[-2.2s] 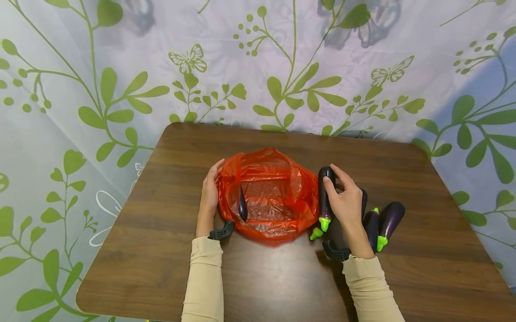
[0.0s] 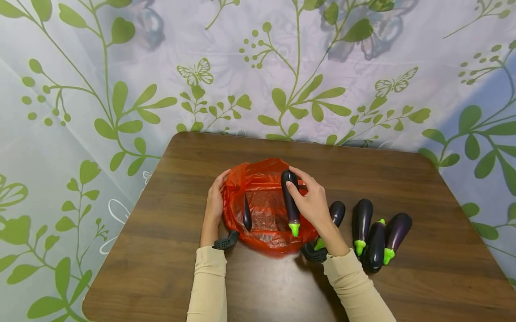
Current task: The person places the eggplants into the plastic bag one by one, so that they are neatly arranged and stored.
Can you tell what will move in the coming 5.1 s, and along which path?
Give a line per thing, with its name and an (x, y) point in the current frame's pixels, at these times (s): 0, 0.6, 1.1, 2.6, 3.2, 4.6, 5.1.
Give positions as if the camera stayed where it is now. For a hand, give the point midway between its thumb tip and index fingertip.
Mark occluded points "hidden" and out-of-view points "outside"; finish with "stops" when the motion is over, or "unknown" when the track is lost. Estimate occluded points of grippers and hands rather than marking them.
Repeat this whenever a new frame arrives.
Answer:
dark purple eggplant with green stem: (291, 202) (286, 202) (281, 203) (259, 205) stops
right hand: (292, 176) (284, 177) (280, 179) (264, 191) (258, 193) (261, 192) (272, 189)

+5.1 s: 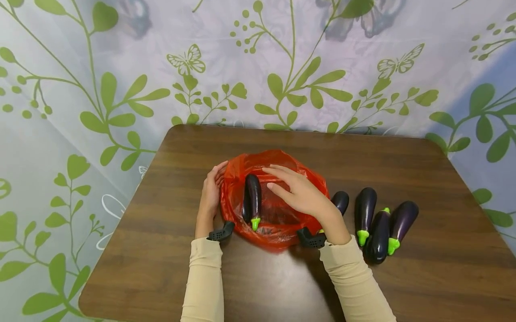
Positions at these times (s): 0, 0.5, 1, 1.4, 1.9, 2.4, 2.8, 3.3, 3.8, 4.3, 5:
right hand: (269, 180) (288, 174) (303, 174) (316, 173) (322, 174) (328, 178) (331, 178) (335, 183) (335, 187) (335, 191) (336, 192)

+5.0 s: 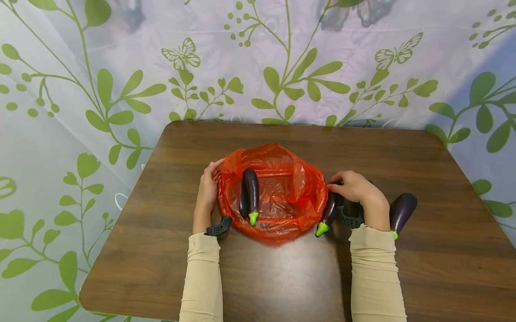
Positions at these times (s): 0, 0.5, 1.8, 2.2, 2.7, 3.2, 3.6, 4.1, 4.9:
dark purple eggplant with green stem: (331, 208) (332, 205) (338, 195) (335, 191) (335, 190) (334, 187) (330, 187) (326, 185) (318, 185)
right hand: (334, 185) (335, 181) (338, 169) (336, 164) (337, 161) (335, 158) (332, 156) (328, 154) (319, 155)

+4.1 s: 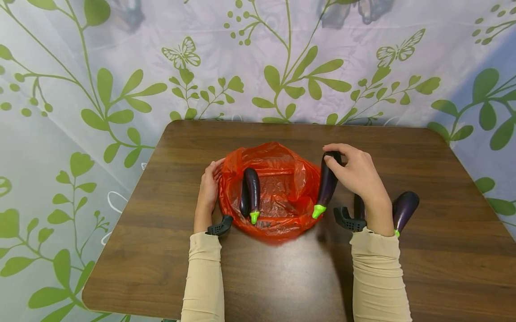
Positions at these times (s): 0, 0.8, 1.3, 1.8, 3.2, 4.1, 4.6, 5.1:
dark purple eggplant with green stem: (327, 183) (319, 183) (312, 185) (306, 187) (289, 190) (277, 192) (272, 194) (268, 195)
right hand: (330, 153) (320, 154) (311, 156) (305, 158) (287, 163) (273, 168) (270, 170) (268, 171)

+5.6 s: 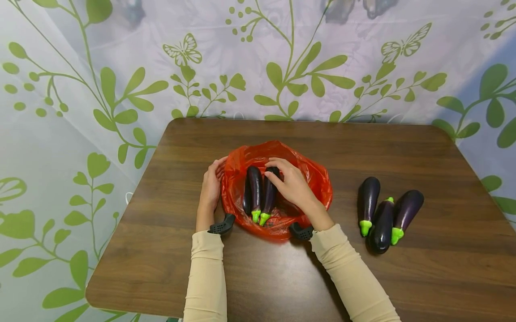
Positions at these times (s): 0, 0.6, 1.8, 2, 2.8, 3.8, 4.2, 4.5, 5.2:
right hand: (269, 170) (265, 174) (267, 168) (268, 166) (276, 158) (294, 154) (302, 152) (306, 152) (320, 151)

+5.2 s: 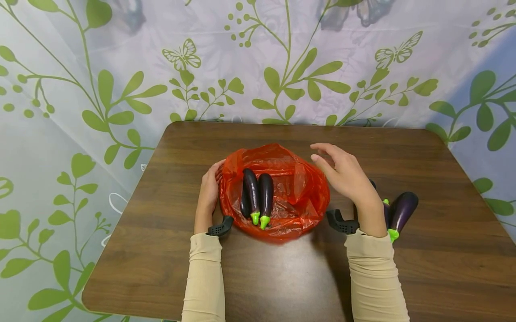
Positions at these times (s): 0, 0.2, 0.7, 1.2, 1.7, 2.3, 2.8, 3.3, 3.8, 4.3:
right hand: (316, 153) (320, 153) (332, 154) (341, 156) (348, 159) (358, 165) (362, 167) (362, 172) (360, 176) unknown

